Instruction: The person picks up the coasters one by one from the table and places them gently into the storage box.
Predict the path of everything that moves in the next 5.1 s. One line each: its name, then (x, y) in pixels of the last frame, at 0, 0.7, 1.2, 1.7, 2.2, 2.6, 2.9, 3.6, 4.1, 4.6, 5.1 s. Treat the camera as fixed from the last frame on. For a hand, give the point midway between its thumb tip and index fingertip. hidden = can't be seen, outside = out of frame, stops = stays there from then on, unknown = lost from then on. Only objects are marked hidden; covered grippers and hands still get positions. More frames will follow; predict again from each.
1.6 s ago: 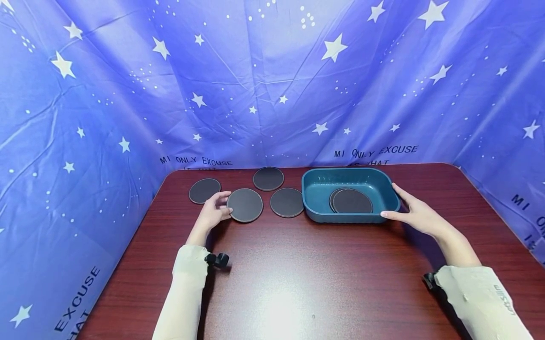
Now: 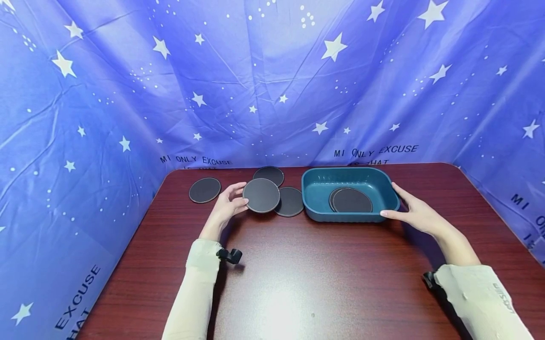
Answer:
round dark gray coaster: (261, 195) (276, 187) (286, 185) (297, 184) (308, 185) (319, 186) (327, 188) (348, 194) (349, 198) stops
left hand: (249, 192) (264, 184) (274, 182) (286, 181) (297, 181) (308, 181) (318, 181) (340, 186) (342, 190) (344, 190) (344, 183)

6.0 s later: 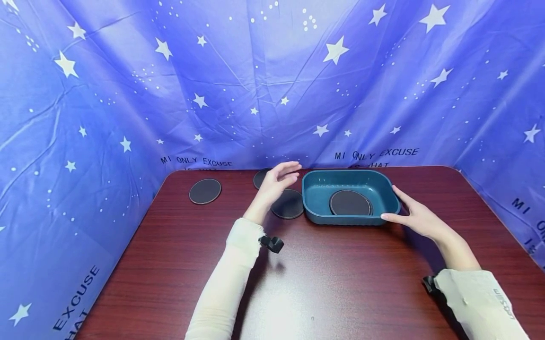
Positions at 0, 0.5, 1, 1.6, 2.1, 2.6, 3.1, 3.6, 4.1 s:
left hand: (302, 170) (261, 165) (224, 168) (200, 175) (199, 188) (205, 192) (201, 192) (194, 193) (194, 194)

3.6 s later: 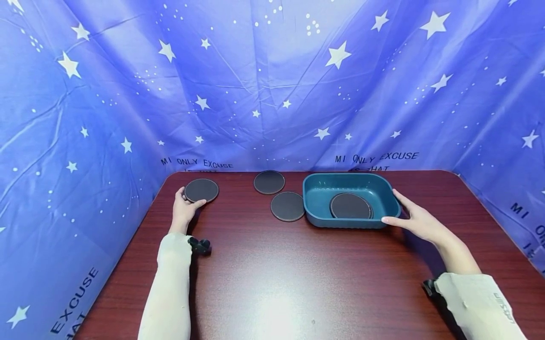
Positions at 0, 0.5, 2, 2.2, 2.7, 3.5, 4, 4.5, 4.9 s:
round dark gray coaster: (201, 191) (202, 191) (219, 182) (223, 180) (233, 179) (254, 182) (265, 183) (279, 185) (292, 186)
left hand: (195, 194) (195, 196) (209, 185) (212, 183) (222, 182) (244, 184) (256, 184) (270, 186) (283, 186)

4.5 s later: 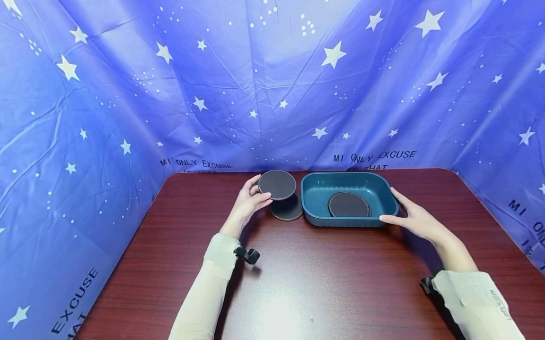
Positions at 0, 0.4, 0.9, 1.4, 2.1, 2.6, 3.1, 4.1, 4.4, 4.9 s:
round dark gray coaster: (277, 184) (290, 185) (304, 188) (317, 189) (340, 191) (348, 200) (352, 204) stops
left hand: (268, 185) (281, 186) (296, 186) (310, 187) (333, 186) (343, 195) (343, 197) (327, 185) (313, 181) (292, 180)

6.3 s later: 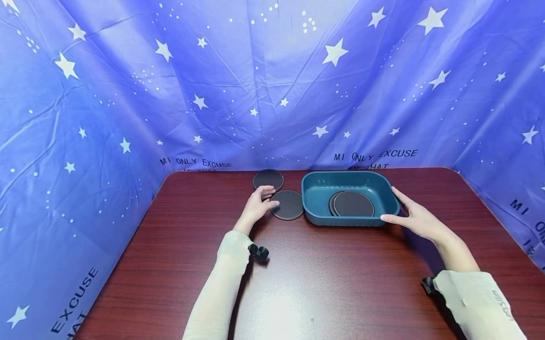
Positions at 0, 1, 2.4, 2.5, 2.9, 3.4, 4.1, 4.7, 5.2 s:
round dark gray coaster: (287, 205) (286, 205) (282, 199) (282, 198) (279, 188) (282, 179) (302, 178) (322, 182) (337, 187)
left hand: (279, 195) (287, 204) (274, 197) (273, 196) (270, 189) (272, 181) (291, 178) (311, 181) (327, 185)

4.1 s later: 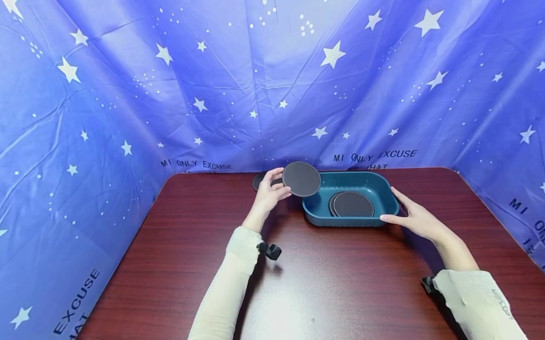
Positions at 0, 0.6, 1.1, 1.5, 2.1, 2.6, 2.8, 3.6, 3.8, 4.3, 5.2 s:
round dark gray coaster: (301, 178) (322, 183) (336, 188) (343, 192) (351, 200) stops
left hand: (291, 179) (311, 182) (326, 185) (335, 187) (344, 194) (346, 195) (346, 195) (329, 178) (322, 175) (303, 173) (275, 175)

